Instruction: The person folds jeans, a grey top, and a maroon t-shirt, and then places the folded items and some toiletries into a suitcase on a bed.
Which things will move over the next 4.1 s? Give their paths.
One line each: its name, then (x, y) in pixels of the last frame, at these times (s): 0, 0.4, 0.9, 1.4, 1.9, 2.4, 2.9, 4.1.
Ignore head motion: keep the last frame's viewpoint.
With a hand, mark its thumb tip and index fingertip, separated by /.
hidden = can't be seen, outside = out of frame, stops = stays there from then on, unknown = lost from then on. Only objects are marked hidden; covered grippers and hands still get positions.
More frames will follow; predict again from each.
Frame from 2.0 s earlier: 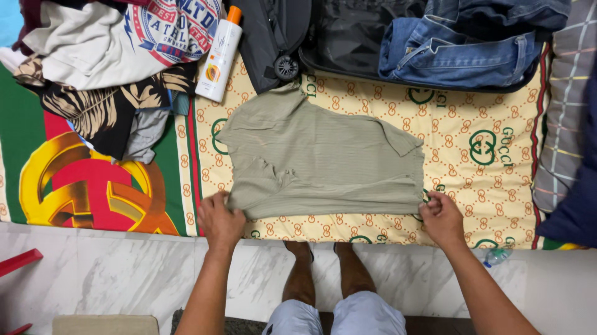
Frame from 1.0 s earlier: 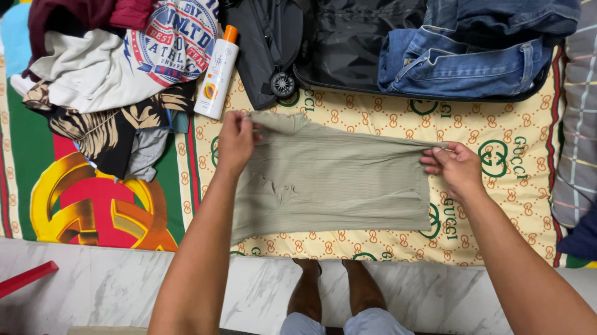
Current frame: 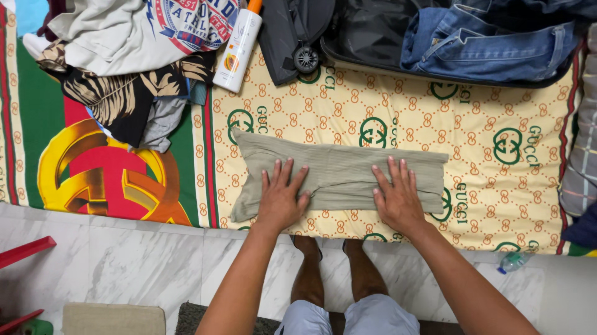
grey-green ribbed top: (336, 177) (343, 179) (340, 180) (340, 181) (313, 179) (311, 176) (308, 178) (357, 184)
left hand: (304, 192)/(301, 167) (329, 204)/(322, 173) (404, 222)/(404, 214) (435, 217)/(436, 208) (338, 215)/(335, 209) (348, 206)/(340, 185) (336, 180)/(330, 154) (384, 233)/(383, 224)
right hand: (377, 190)/(378, 165) (418, 175)/(424, 153) (435, 159)/(440, 154) (441, 147)/(445, 145) (352, 143)/(350, 138) (355, 190)/(353, 164) (361, 200)/(366, 170) (433, 198)/(423, 184)

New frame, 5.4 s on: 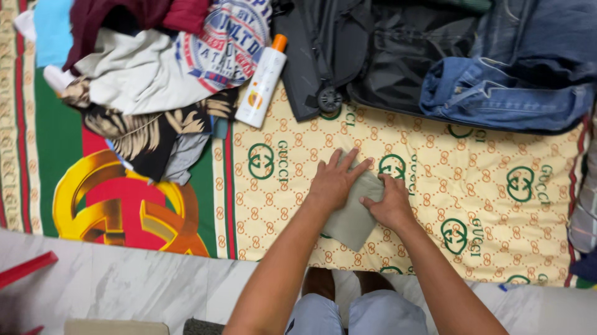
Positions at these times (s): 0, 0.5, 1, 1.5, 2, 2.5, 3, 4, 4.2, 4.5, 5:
grey-green ribbed top: (354, 207) (409, 179) (371, 161) (369, 164) (471, 8) outside (411, 15) (416, 4) stops
maroon t-shirt: (107, 19) (107, 19) (107, 19) (107, 19) (107, 19) (107, 19) (107, 19) (107, 19) (107, 19) outside (239, 200)
left hand: (342, 187)/(372, 157) (357, 173)/(373, 160) (304, 188)/(299, 162) (345, 183)/(339, 169) (391, 40)/(381, 12) (374, 11)/outside (380, 43)/(371, 16) (173, 85)/(172, 73) (155, 49)/(147, 39) outside (230, 220)/(233, 202)
right hand: (361, 200)/(382, 174) (407, 202)/(414, 187) (373, 209)/(373, 201) (379, 185)/(377, 172) (442, 67)/(459, 38) (417, 39)/outside (405, 51)/(424, 21) (307, 111)/(300, 95) (275, 99)/(269, 83) (269, 119)/(267, 105) (256, 149)/(243, 143)

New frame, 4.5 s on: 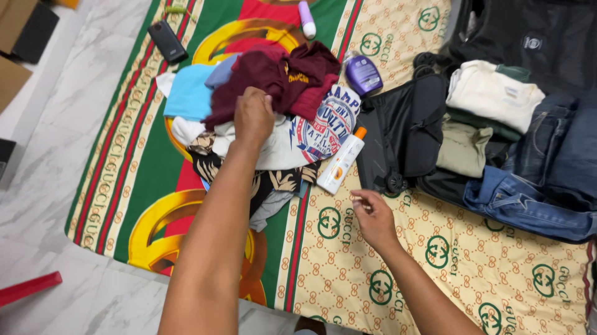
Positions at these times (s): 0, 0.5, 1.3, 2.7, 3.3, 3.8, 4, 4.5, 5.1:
maroon t-shirt: (271, 79) (334, 255) outside (403, 318) (416, 287) (479, 238) (434, 248) (414, 267) (408, 274)
left hand: (269, 95)/(268, 100) (332, 284)/(331, 268) outside outside (400, 287)/(382, 256) outside/(412, 331) outside (390, 304)/(387, 288) (425, 207)/(416, 203)
right hand: (354, 203)/(352, 192) (357, 226)/(342, 220) outside outside outside outside outside outside (566, 285)/(551, 273)

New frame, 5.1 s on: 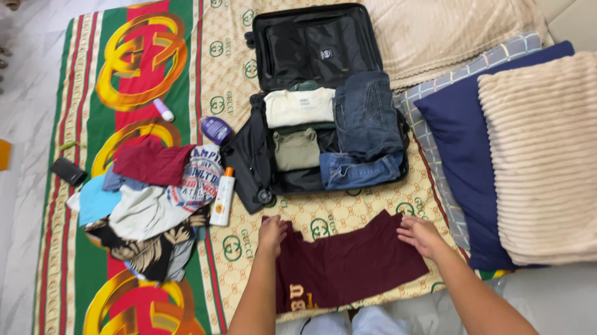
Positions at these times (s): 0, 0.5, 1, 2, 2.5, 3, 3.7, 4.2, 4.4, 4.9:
maroon t-shirt: (345, 265) (345, 265) (345, 265) (336, 271) (333, 250) (316, 216) (322, 203) (329, 236) (332, 238) (334, 243)
open black suitcase: (328, 100) (323, 91) (322, 77) (326, 143) stops
left hand: (279, 210)/(281, 210) (290, 186)/(289, 188) (288, 172)/(290, 173) (284, 263)/(284, 249) (275, 233)/(277, 225) (216, 212)/(223, 200) (239, 288)/(241, 279) (282, 330)/(284, 321) (277, 310)/(274, 303) (246, 289)/(245, 294)
right hand: (398, 216)/(396, 212) (381, 175)/(377, 183) (378, 161)/(376, 166) (384, 251)/(382, 231) (346, 263)/(345, 252) (416, 194)/(414, 186) (430, 238)/(428, 228) (414, 288)/(413, 284) (405, 277)/(406, 260) (413, 266)/(424, 252)

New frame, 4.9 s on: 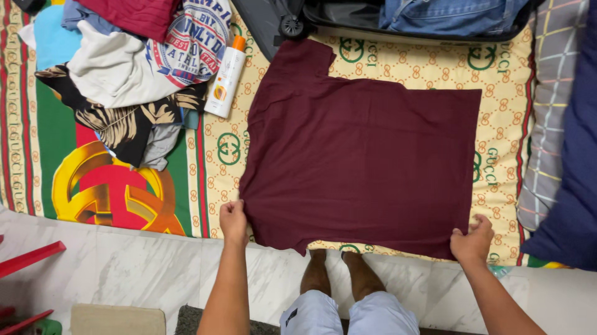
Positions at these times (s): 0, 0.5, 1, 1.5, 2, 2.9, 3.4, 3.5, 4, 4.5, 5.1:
maroon t-shirt: (356, 163) (357, 163) (354, 166) (348, 164) (352, 158) (353, 149) (355, 151) (353, 151) (349, 156) (357, 133) (359, 157)
left hand: (239, 195)/(238, 199) (239, 186)/(229, 184) (336, 117)/(336, 91) (342, 124)/(331, 93) (264, 148)/(249, 130) (236, 224)/(232, 229) (253, 236)/(245, 239) (249, 235)/(246, 240) (250, 235)/(256, 228) (245, 165)/(225, 162) (243, 201)/(233, 196)
right hand: (451, 225)/(475, 214) (406, 177)/(416, 156) (447, 111)/(461, 91) (428, 121)/(438, 106) (396, 150)/(407, 128) (406, 222)/(424, 204) (406, 223)/(425, 207) (407, 225)/(427, 208) (448, 234)/(454, 228) (466, 188)/(474, 189) (462, 220)/(471, 221)

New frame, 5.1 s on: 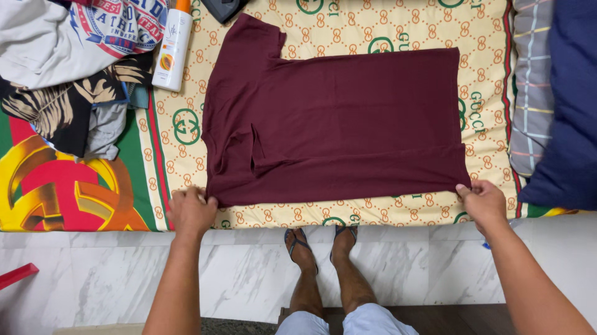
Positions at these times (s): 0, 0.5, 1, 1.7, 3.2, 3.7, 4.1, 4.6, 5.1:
maroon t-shirt: (334, 128) (330, 117) (334, 122) (331, 121) (324, 120) (322, 131) (327, 136) (325, 130) (331, 124)
left hand: (214, 196)/(204, 192) (261, 128)/(260, 121) (236, 151)/(216, 137) (228, 146)/(223, 149) (320, 173)/(305, 151) (238, 157)/(221, 138) (223, 84)/(206, 57) (231, 77)/(205, 45) (226, 162)/(225, 157)
right hand: (454, 180)/(465, 180) (447, 140)/(451, 134) (316, 161)/(319, 147) (269, 169)/(256, 151) (418, 155)/(423, 136) (412, 163)/(424, 133) (415, 106)/(419, 84) (391, 90)/(390, 57) (283, 151)/(287, 143)

